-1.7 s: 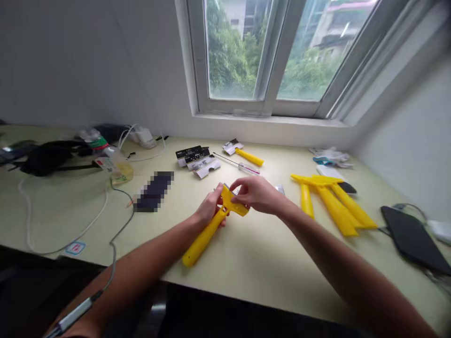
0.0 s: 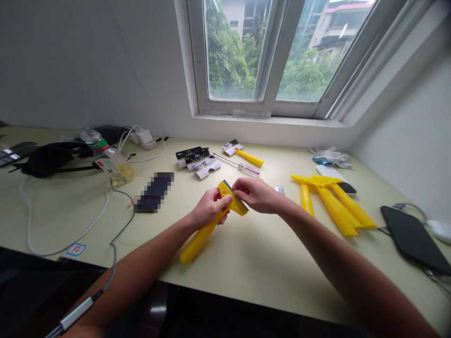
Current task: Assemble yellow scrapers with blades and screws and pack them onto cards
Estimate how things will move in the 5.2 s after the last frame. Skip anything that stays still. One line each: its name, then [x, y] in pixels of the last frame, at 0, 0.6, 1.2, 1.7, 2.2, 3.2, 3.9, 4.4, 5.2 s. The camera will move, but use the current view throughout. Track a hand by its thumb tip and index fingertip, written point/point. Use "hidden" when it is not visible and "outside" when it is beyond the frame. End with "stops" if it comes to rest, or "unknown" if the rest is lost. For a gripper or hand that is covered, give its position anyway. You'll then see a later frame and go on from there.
yellow scraper with blade: [216, 217] [212, 212] [202, 201] [203, 203] [205, 203] [213, 217] [207, 204] [202, 194] [219, 188]
left hand: [235, 195]/[230, 199] [227, 186]/[223, 192] [211, 172]/[209, 178] [212, 173]/[210, 179] [213, 174]/[210, 181] [233, 192]/[229, 196] [224, 187]/[220, 189] [215, 183]/[213, 181] [222, 187]/[217, 184]
right hand: [236, 193]/[234, 195] [237, 183]/[234, 186] [220, 196]/[218, 199] [222, 197]/[222, 201] [237, 193]/[235, 195] [227, 187]/[225, 190] [232, 182]/[228, 183] [222, 201]/[224, 202] [234, 176]/[233, 178]

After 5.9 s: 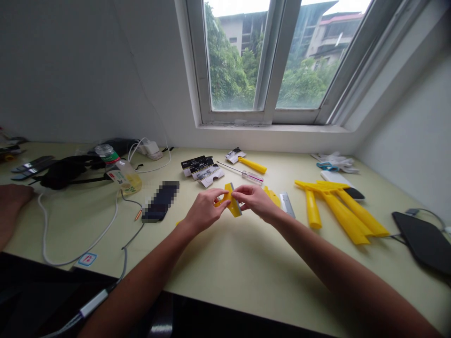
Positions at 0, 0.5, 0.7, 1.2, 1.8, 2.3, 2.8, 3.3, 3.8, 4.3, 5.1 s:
yellow scraper with blade: [228, 199] [231, 202] [230, 202] [219, 192] [216, 209] [216, 212] [211, 211] [212, 213] stops
screwdriver with clear purple handle: [243, 175] [243, 175] [243, 175] [243, 175] [243, 175] [243, 175] [244, 175] [298, 161] [283, 169] stops
left hand: [231, 201]/[232, 193] [226, 208]/[238, 195] [225, 206]/[236, 197] [227, 197]/[225, 186] [231, 195]/[228, 192] [234, 197]/[228, 194] [225, 190]/[218, 188] [228, 193]/[220, 191] stops
right hand: [232, 194]/[231, 197] [233, 194]/[232, 198] [233, 192]/[234, 195] [245, 184]/[244, 185] [237, 192]/[236, 193] [236, 192]/[240, 187] [249, 180]/[254, 179] [313, 151]/[319, 146] [300, 162]/[301, 154] [300, 161]/[302, 154] [298, 168]/[301, 155]

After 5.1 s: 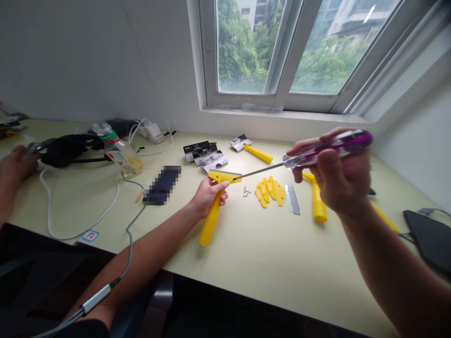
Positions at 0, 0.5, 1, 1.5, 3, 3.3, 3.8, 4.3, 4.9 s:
yellow scraper with blade: [216, 203] [215, 201] [214, 199] [213, 199] [209, 195] [206, 191] [208, 193] stops
screwdriver with clear purple handle: [300, 160] [291, 165] [291, 159] [283, 165] [270, 165] [286, 151] [272, 153] [306, 146] [288, 160]
small metal screw: [236, 178] [233, 178] [229, 175] [228, 174] hidden hidden hidden hidden hidden
left hand: [233, 183]/[226, 180] [232, 182]/[223, 180] [229, 178]/[219, 177] [229, 178]/[219, 177] [223, 174]/[212, 171] [218, 168]/[209, 168] [218, 170]/[210, 168] [221, 169]/[213, 170] [223, 172]/[215, 170]
right hand: [320, 155]/[324, 140] [303, 168]/[313, 137] [310, 164]/[317, 125] [299, 175]/[307, 135] [285, 166]/[285, 150] [310, 137]/[302, 145] [284, 154]/[284, 151] [340, 133]/[335, 138] [316, 142]/[317, 152]

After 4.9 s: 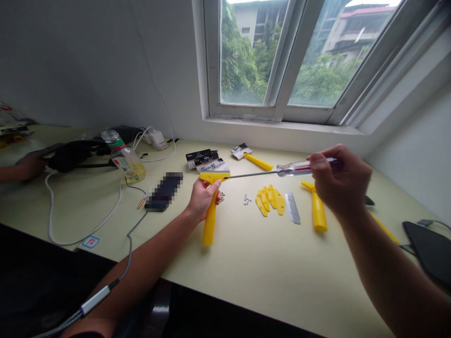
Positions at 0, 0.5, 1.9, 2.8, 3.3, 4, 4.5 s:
yellow scraper with blade: [211, 203] [210, 201] [205, 194] [212, 193] [213, 198] stops
screwdriver with clear purple handle: [287, 170] [284, 174] [280, 159] [260, 170] stops
left hand: [225, 180]/[217, 177] [223, 179]/[215, 176] [212, 173]/[206, 173] [217, 174]/[205, 171] [221, 176]/[215, 173] [222, 177]/[217, 174] [215, 172]/[215, 171]
right hand: [313, 154]/[314, 163] [291, 178]/[300, 164] [290, 158]/[289, 156] [247, 192]/[245, 193] [248, 194]/[247, 197] [250, 192]/[246, 193] [245, 180]/[243, 182]

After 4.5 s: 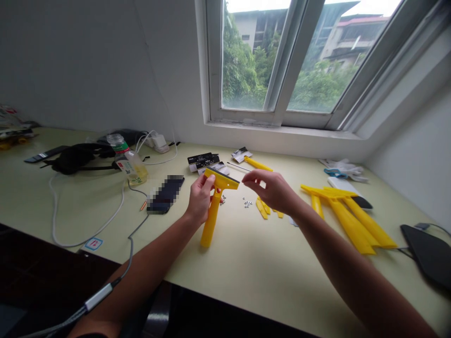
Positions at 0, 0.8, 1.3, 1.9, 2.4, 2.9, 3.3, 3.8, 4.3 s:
yellow scraper with blade: [215, 202] [219, 206] [226, 190] [218, 174] [222, 176] [219, 173] [222, 195] [228, 200] [229, 202]
small metal screw: hidden hidden hidden hidden hidden [229, 197] [240, 179] [241, 175] [239, 179]
left hand: [216, 175]/[216, 175] [225, 180]/[225, 182] [231, 199]/[233, 185] [216, 185]/[225, 174] [217, 186]/[227, 177] [217, 183]/[225, 172] [228, 184]/[227, 170] [233, 189]/[233, 174] [234, 192]/[234, 176]
right hand: [246, 183]/[244, 185] [234, 190]/[231, 178] [237, 182]/[235, 177] [226, 203]/[220, 201] [225, 200]/[222, 201] [232, 197]/[229, 198] [243, 179]/[240, 182] stops

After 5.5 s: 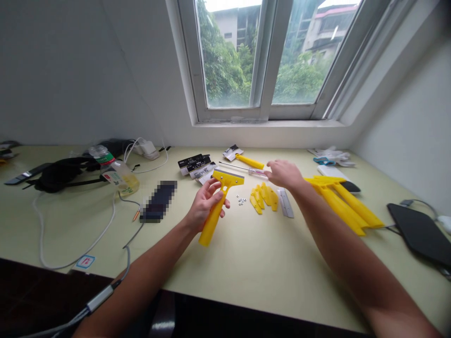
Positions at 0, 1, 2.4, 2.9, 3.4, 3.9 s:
screwdriver with clear purple handle: [251, 172] [270, 151] [271, 155] [273, 153] [269, 155] [266, 157]
right hand: [263, 172]/[265, 169] [286, 140]/[289, 136] [311, 131]/[310, 129] [312, 130]/[311, 129] [304, 134]/[305, 132] [302, 139]/[303, 135]

